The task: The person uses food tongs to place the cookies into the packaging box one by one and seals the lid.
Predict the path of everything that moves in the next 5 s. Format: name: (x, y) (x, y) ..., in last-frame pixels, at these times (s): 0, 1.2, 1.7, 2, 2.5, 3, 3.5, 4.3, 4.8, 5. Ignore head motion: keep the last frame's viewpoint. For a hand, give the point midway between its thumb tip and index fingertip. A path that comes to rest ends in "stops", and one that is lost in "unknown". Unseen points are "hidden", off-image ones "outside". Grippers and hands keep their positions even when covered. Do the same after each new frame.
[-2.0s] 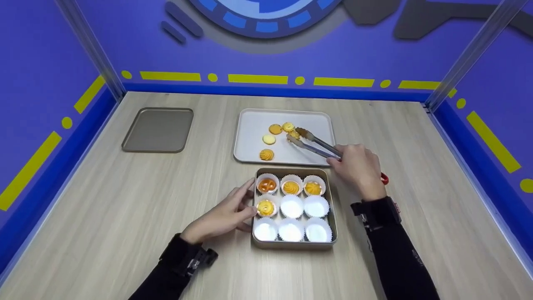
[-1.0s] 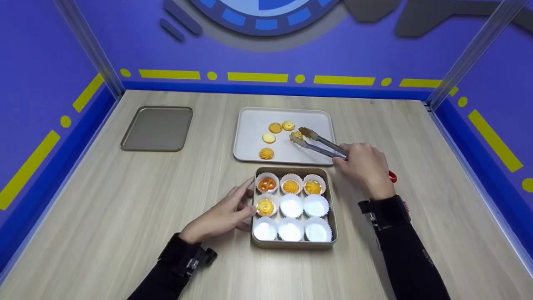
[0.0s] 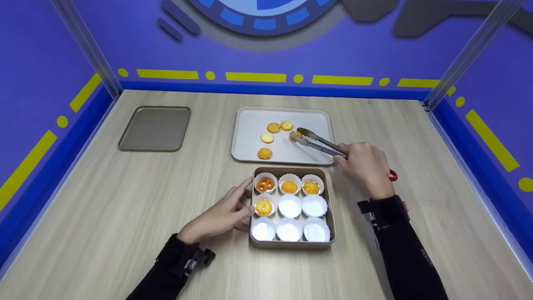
metal tongs with red handle: (343, 153) (343, 156) (343, 155) (344, 155) (346, 162) (356, 189) (357, 196) (355, 198) (356, 193) (356, 163)
golden star-ridged cookie: (296, 135) (297, 138) (299, 138) (299, 137) (287, 148) (290, 193) (290, 202) (289, 204) stops
right hand: (339, 160) (339, 162) (339, 162) (339, 161) (341, 166) (352, 194) (352, 202) (349, 204) (351, 197) (351, 167)

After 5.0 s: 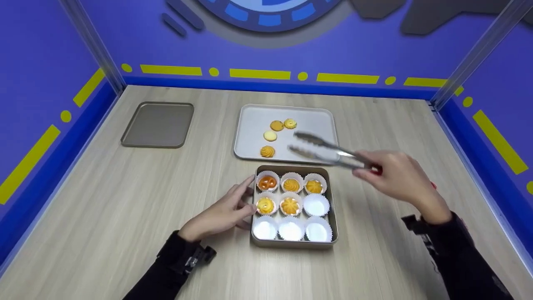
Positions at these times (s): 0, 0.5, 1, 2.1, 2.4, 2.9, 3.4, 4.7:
metal tongs with red handle: (360, 163) (338, 140) (334, 137) (378, 162) (389, 185) (392, 194) (386, 194) (367, 158)
yellow patterned cookie: (290, 123) (290, 123) (289, 123) (307, 146) (312, 179) (316, 201) (313, 203) (314, 207)
right hand: (355, 167) (333, 146) (329, 145) (371, 166) (381, 191) (384, 202) (378, 203) (358, 164)

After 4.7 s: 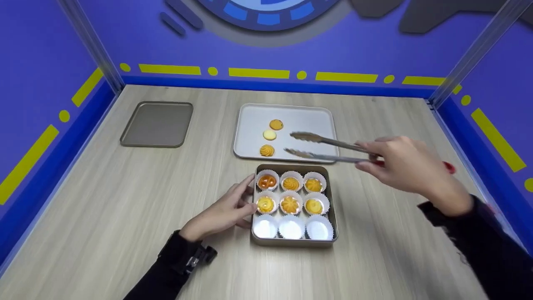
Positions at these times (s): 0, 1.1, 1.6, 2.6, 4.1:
metal tongs with red handle: (366, 156) (322, 154) (322, 153) (350, 184) (335, 213)
golden swirl cookie: (267, 150) (267, 149) (268, 148) (274, 183) (265, 225)
right hand: (357, 162) (316, 159) (317, 158) (345, 188) (331, 216)

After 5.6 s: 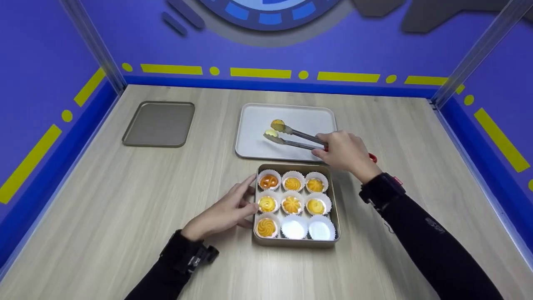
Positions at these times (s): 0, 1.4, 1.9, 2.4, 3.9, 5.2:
metal tongs with red handle: (321, 144) (320, 145) (334, 146) (360, 173) (361, 214) (329, 140)
pale yellow round cookie: (272, 134) (273, 134) (281, 133) (289, 164) (292, 225) (292, 228)
right hand: (317, 151) (317, 151) (330, 150) (353, 177) (358, 219) (327, 148)

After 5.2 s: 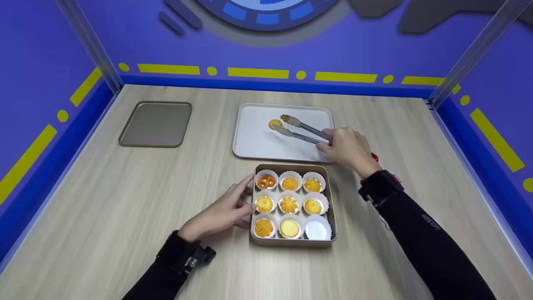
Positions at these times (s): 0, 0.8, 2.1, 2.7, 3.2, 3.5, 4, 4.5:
metal tongs with red handle: (326, 140) (320, 138) (356, 147) (381, 187) (391, 201) (394, 204) (391, 205) (386, 206)
golden brown flat round cookie: (275, 124) (275, 124) (295, 132) (307, 191) (314, 219) (316, 225) (316, 227) (314, 231)
right hand: (324, 148) (316, 145) (349, 151) (377, 191) (384, 208) (385, 211) (382, 214) (377, 214)

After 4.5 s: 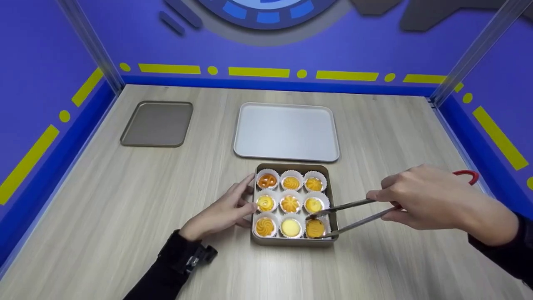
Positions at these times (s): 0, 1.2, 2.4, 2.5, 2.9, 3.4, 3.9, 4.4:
metal tongs with red handle: (387, 205) (402, 156) (402, 165) (402, 165) (402, 165) (402, 166) (408, 171) (408, 171)
right hand: (379, 213) (394, 161) (403, 166) (403, 168) (402, 176) (400, 159) (362, 156) (336, 174)

